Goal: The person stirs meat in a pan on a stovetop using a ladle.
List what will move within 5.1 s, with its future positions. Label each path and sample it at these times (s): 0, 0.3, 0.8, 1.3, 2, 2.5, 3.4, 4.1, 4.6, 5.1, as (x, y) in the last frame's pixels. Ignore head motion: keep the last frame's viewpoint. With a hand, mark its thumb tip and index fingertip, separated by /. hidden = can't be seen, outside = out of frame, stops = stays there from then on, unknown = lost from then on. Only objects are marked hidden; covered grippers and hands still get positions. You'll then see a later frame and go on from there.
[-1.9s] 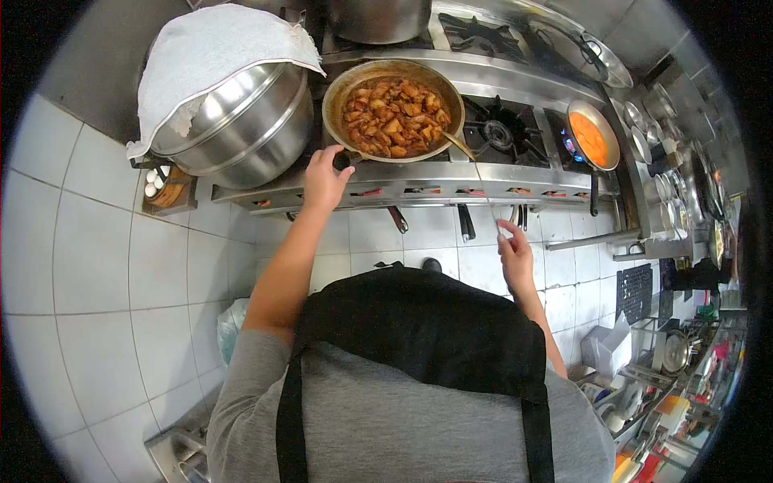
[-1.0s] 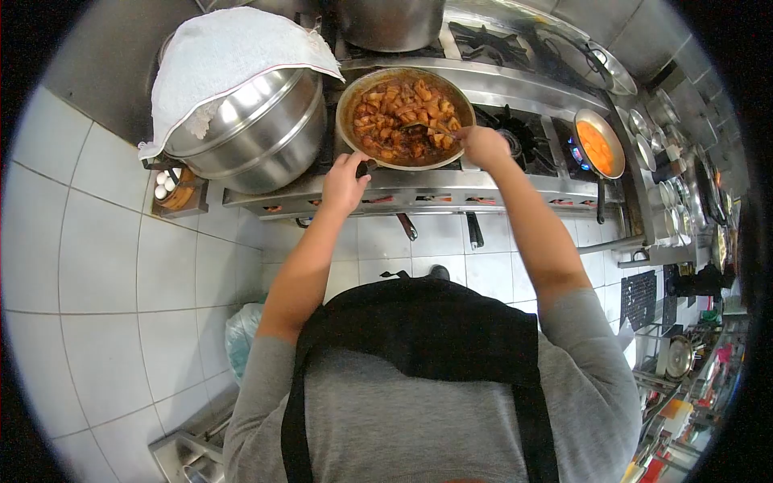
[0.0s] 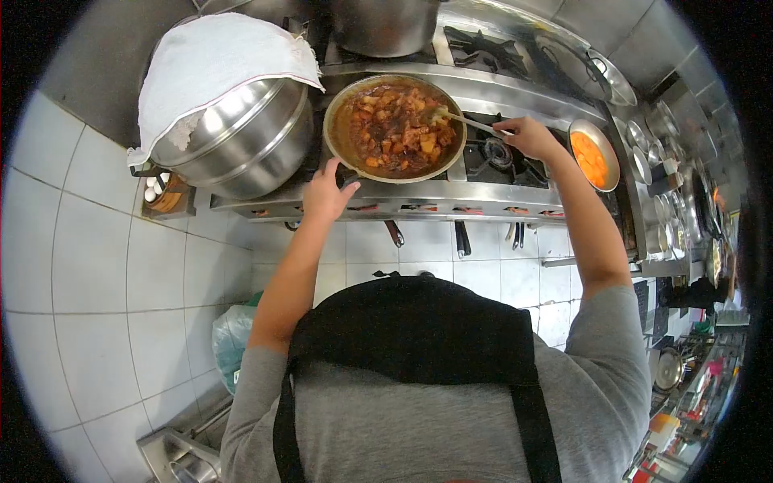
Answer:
long metal ladle: (466, 121) (471, 140) (453, 92) (430, 114) (448, 175) (427, 120) (384, 156) (471, 129) (442, 137) (417, 70)
left hand: (354, 183)/(337, 165) (353, 182)/(336, 172) (346, 182)/(330, 169) (349, 182)/(333, 170) (359, 185)/(341, 172) (363, 188)/(343, 171) (363, 184)/(344, 173) (353, 184)/(335, 168) (351, 183)/(335, 170) (337, 178)/(322, 166)
right hand: (507, 142)/(498, 128) (510, 152)/(499, 142) (495, 102)/(485, 97) (445, 115)/(434, 110) (490, 199)/(480, 187) (459, 140)/(451, 126) (420, 164)/(406, 159) (510, 151)/(502, 138) (476, 150)/(470, 140) (450, 70)/(444, 69)

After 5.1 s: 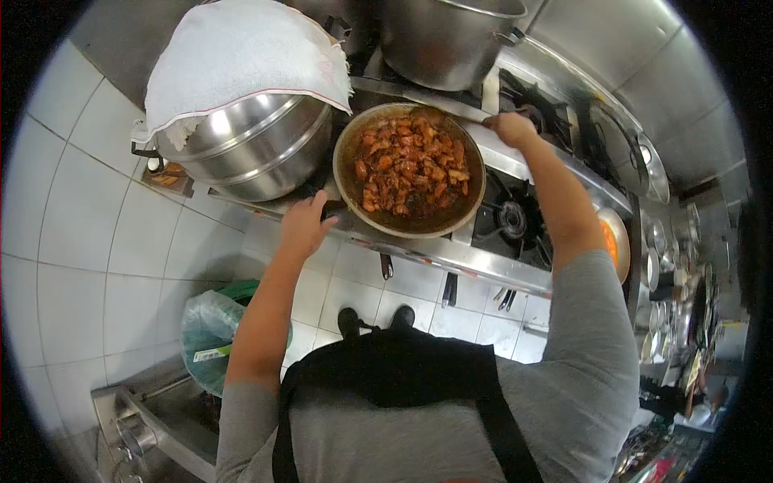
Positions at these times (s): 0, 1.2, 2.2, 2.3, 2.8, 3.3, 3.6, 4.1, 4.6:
long metal ladle: (457, 117) (451, 212) (442, 179) (433, 182) (432, 231) (419, 222) (391, 198) (428, 195) (478, 237)
left hand: (333, 220)/(321, 204) (342, 226)/(329, 209) (351, 234)/(336, 214) (355, 235)/(341, 217) (346, 258)/(342, 227) (347, 244)/(345, 223) (346, 241)/(343, 220) (342, 234)/(338, 214) (325, 215)/(322, 196)
right hand: (491, 127)/(485, 123) (482, 243)/(480, 232) (463, 214)/(460, 199) (453, 228)/(453, 209) (459, 267)/(456, 247) (442, 256)/(441, 243) (429, 236)/(424, 222) (462, 221)/(467, 216) (505, 276)/(507, 258)

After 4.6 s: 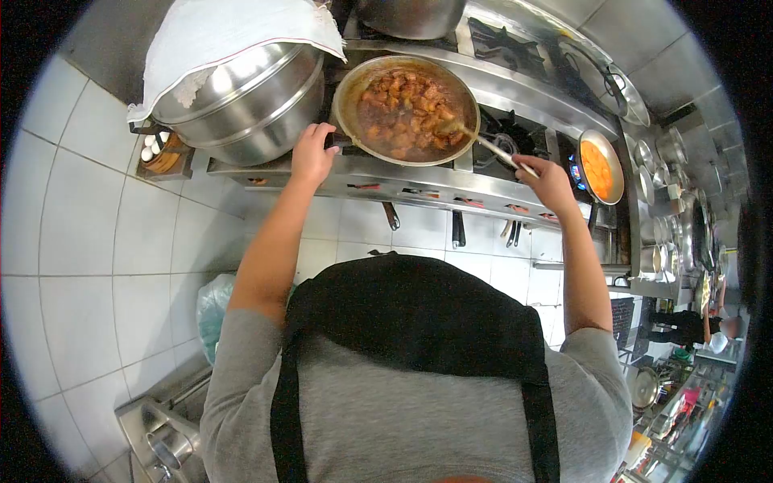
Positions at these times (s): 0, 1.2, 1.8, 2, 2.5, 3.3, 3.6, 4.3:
long metal ladle: (483, 142) (444, 99) (491, 134) (474, 138) (465, 162) (444, 142) (452, 116) (467, 109)
left hand: (336, 148)/(331, 129) (333, 274)/(323, 257) (334, 146)/(327, 126) (333, 137)/(327, 119) (333, 146)/(327, 127) (346, 160)/(339, 140) (346, 161)/(339, 142) (361, 161)/(348, 138)
right hand: (516, 172)/(514, 158) (454, 109)/(454, 101) (515, 163)/(513, 150) (494, 160)/(495, 151) (485, 186)/(486, 179) (451, 152)/(453, 149) (460, 131)/(461, 125) (478, 123)/(478, 116)

